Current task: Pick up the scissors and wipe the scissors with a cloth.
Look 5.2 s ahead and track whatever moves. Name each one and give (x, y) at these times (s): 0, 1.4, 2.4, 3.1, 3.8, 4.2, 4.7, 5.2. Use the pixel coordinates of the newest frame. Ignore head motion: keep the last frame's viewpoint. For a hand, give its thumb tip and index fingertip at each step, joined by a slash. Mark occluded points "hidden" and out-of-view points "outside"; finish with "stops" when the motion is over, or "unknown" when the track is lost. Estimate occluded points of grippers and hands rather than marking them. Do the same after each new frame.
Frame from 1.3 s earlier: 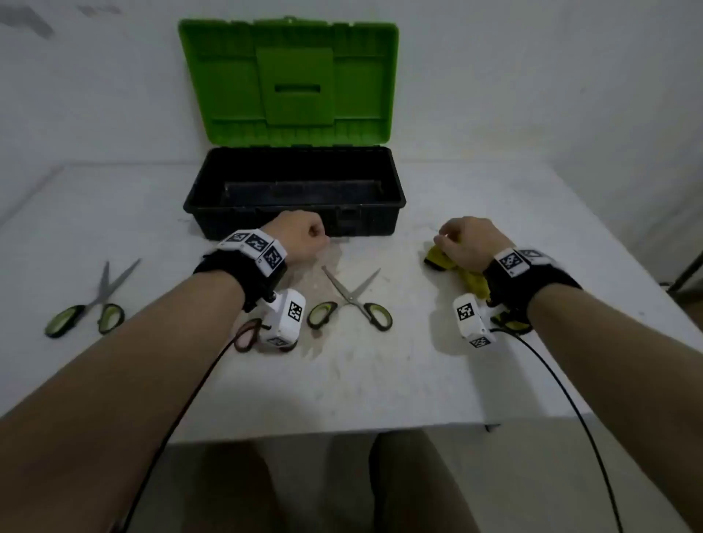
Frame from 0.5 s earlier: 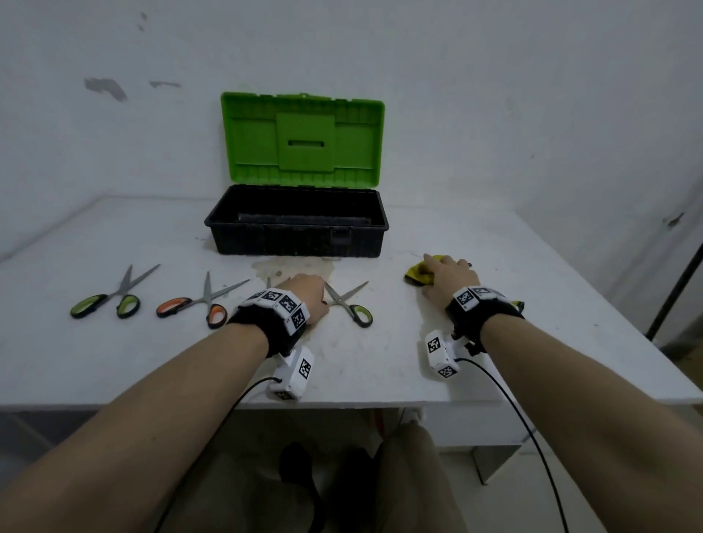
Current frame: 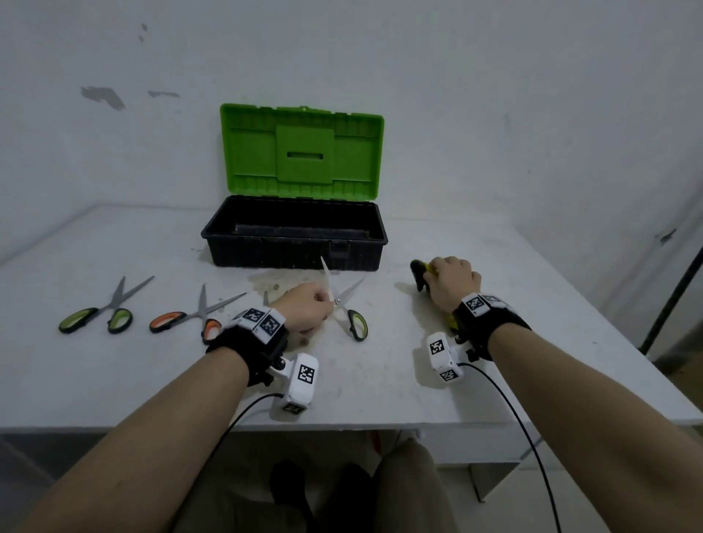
green and black handled scissors: (338, 303) (351, 310) (362, 313) (368, 316) (366, 310) stops
yellow cloth with black trim: (437, 291) (426, 336) (420, 344) (421, 350) (422, 354) (424, 355) stops
left hand: (327, 305)/(327, 310) (357, 312)/(343, 325) (369, 317)/(349, 330) (377, 319)/(360, 335) (375, 311)/(358, 329) (372, 312)/(363, 330) stops
right hand: (429, 271)/(433, 273) (396, 291)/(392, 283) (380, 301)/(372, 301) (383, 296)/(381, 297) (396, 294)/(387, 288) (379, 314)/(371, 303) (386, 302)/(380, 298) (388, 299)/(382, 293)

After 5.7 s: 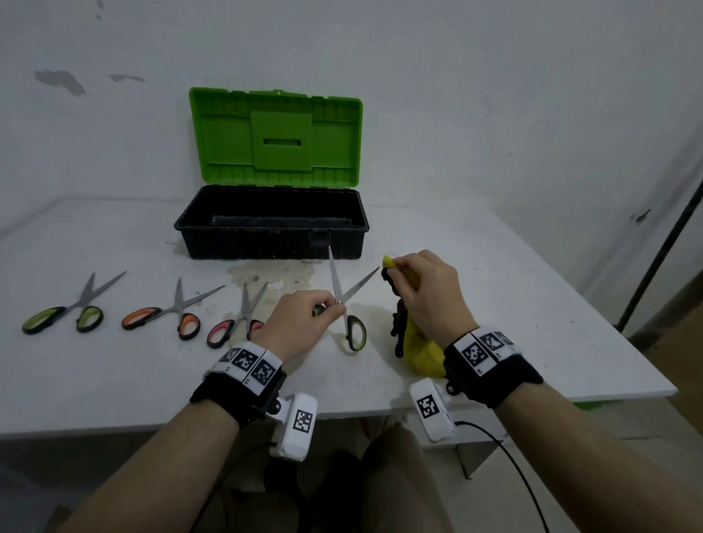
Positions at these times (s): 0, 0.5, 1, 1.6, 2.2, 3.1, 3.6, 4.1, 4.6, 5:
green and black handled scissors: (342, 301) (344, 296) (350, 297) (351, 298) (348, 305) (332, 309) (339, 321) (346, 324) (347, 328) (344, 332)
yellow cloth with black trim: (416, 339) (400, 351) (400, 355) (400, 355) (405, 354) (423, 330) (403, 347) (403, 346) (403, 347) (398, 360)
left hand: (343, 303)/(337, 319) (344, 298)/(333, 308) (351, 298)/(338, 309) (350, 301)/(340, 312) (349, 309)/(340, 325) (329, 304)/(326, 318) (344, 308)/(331, 323) (351, 324)/(337, 333) (352, 329)/(336, 337) (348, 323)/(334, 331)
right hand: (391, 268)/(390, 269) (368, 283)/(366, 283) (364, 290)/(362, 288) (363, 293)/(361, 291) (373, 285)/(373, 287) (387, 267)/(385, 256) (351, 296)/(341, 290) (360, 287)/(348, 284) (366, 284)/(355, 282) (356, 309)/(345, 306)

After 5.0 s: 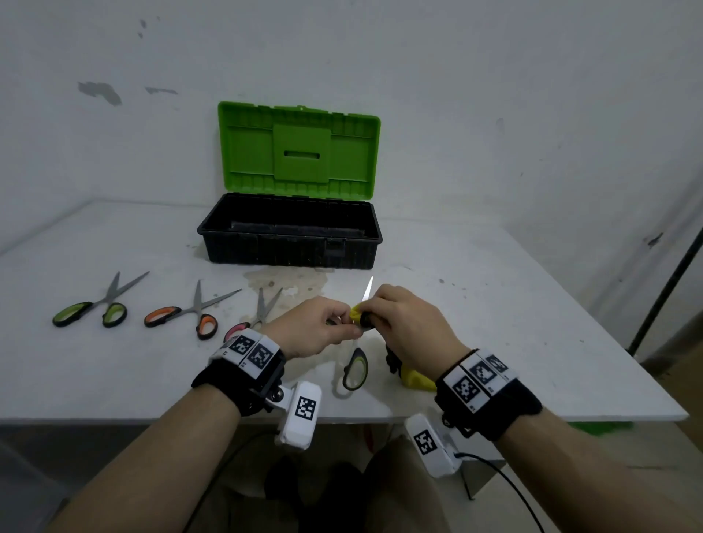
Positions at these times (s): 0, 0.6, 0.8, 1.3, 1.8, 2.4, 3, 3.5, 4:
yellow cloth with black trim: (409, 368) (410, 368) (417, 361) (413, 365) (410, 365) (414, 357) (417, 379) (410, 391) (410, 394)
left hand: (361, 330)/(346, 337) (363, 335)/(348, 344) (363, 334)/(347, 345) (364, 328)/(349, 341) (367, 333)/(351, 347) (370, 336)/(353, 349) (353, 311)/(351, 332) (354, 314)/(349, 336) (355, 317)/(353, 337)
right hand: (369, 316)/(358, 313) (375, 309)/(365, 312) (392, 284)/(384, 292) (372, 303)/(364, 310) (373, 301)/(362, 299) (381, 281)/(377, 284) (371, 311)/(369, 315) (357, 335)/(353, 333) (355, 348)/(353, 350)

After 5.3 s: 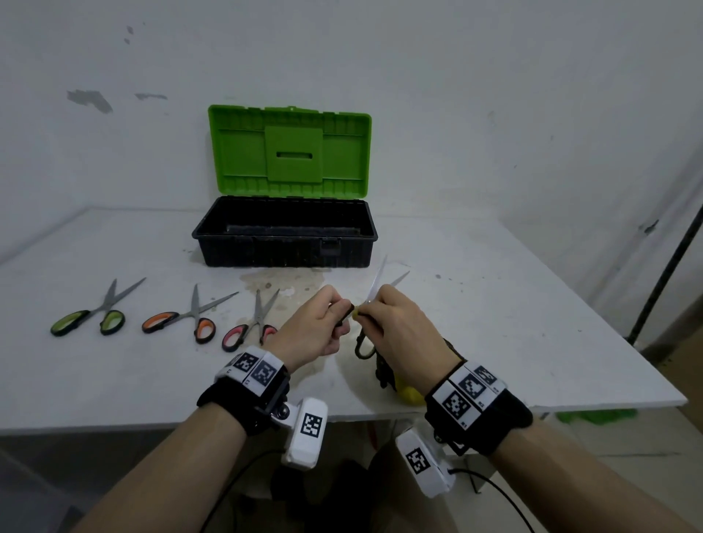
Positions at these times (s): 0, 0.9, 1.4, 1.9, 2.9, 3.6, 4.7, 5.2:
green and black handled scissors: (365, 306) (354, 296) (336, 303) (347, 315) (347, 316) stops
yellow cloth with black trim: (402, 379) (401, 369) (408, 359) (408, 368) (398, 370) (398, 356) (403, 355) (409, 356)
left hand: (346, 300)/(343, 314) (353, 306)/(354, 296) (337, 301)/(338, 304) (349, 318)/(342, 316) (347, 317)/(346, 331) (345, 319)/(340, 336) stops
right hand: (360, 311)/(361, 317) (363, 305)/(362, 300) (386, 283)/(385, 286) (374, 308)/(371, 300) (356, 316)/(348, 309) (367, 295)/(364, 291) (376, 288)/(377, 293) (385, 286)/(385, 290)

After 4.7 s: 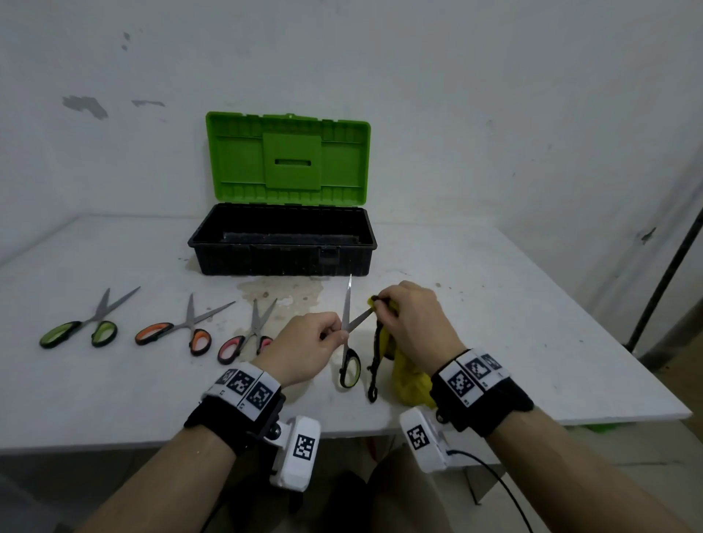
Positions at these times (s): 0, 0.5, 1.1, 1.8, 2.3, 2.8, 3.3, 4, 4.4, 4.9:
green and black handled scissors: (346, 331) (346, 333) (343, 331) (341, 334) (341, 339) (342, 341) (346, 340) (354, 350) (350, 343) (345, 340)
yellow cloth with black trim: (404, 368) (410, 371) (405, 375) (410, 372) (393, 387) (398, 376) (401, 383) (396, 380) (390, 386) (390, 394)
left hand: (346, 330)/(337, 345) (346, 333)/(338, 349) (342, 330)/(336, 345) (333, 337)/(334, 342) (336, 335)/(343, 349) (337, 340)/(341, 355) (339, 340)/(345, 352) (349, 344)/(350, 360) (346, 340)/(348, 356) (337, 331)/(345, 341)
right hand: (376, 299)/(377, 304) (385, 296)/(386, 301) (374, 302)/(373, 301) (386, 301)/(384, 297) (349, 334)/(342, 330) (360, 304)/(359, 302) (360, 312)/(358, 313) (361, 300)/(361, 304) (356, 311)/(354, 314) (348, 333)/(347, 333)

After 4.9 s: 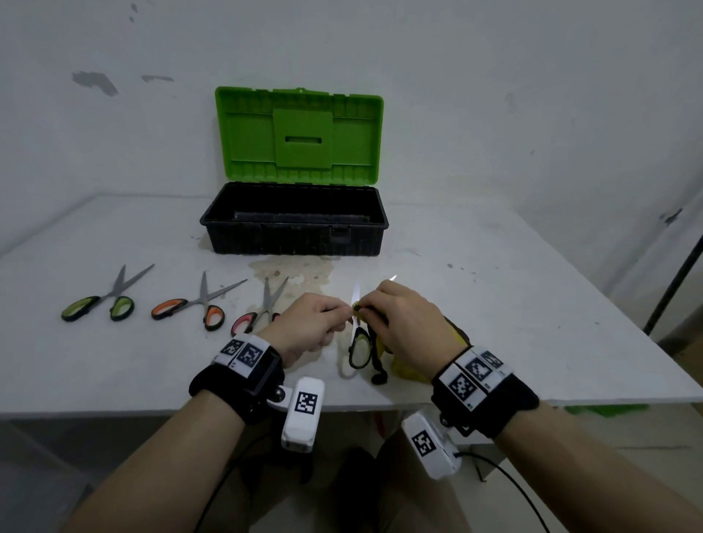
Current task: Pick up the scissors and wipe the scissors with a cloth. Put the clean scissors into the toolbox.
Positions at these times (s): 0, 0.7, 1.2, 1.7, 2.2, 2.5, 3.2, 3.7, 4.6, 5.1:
green and black handled scissors: (356, 318) (354, 305) (358, 307) (355, 309) (359, 299) (368, 288) (379, 260) (364, 265) (350, 197) hidden
yellow cloth with black trim: (404, 363) (431, 337) (407, 360) (411, 355) (431, 334) stops
left hand: (349, 308)/(356, 318) (350, 305)/(356, 320) (345, 304)/(349, 276) (346, 301)/(349, 276) (342, 296)/(347, 273) (352, 288)/(356, 264) (351, 277)/(364, 272) (345, 276)/(353, 274) (219, 189)/(215, 186) (209, 211)/(219, 212)
right hand: (359, 309)/(358, 310) (354, 326)/(353, 322) (361, 306)/(362, 310) (355, 315)/(353, 320) (416, 264)/(415, 268) (420, 275)/(426, 267) (394, 274)/(393, 285) (373, 272)/(387, 274) (342, 202)/(362, 205) unknown

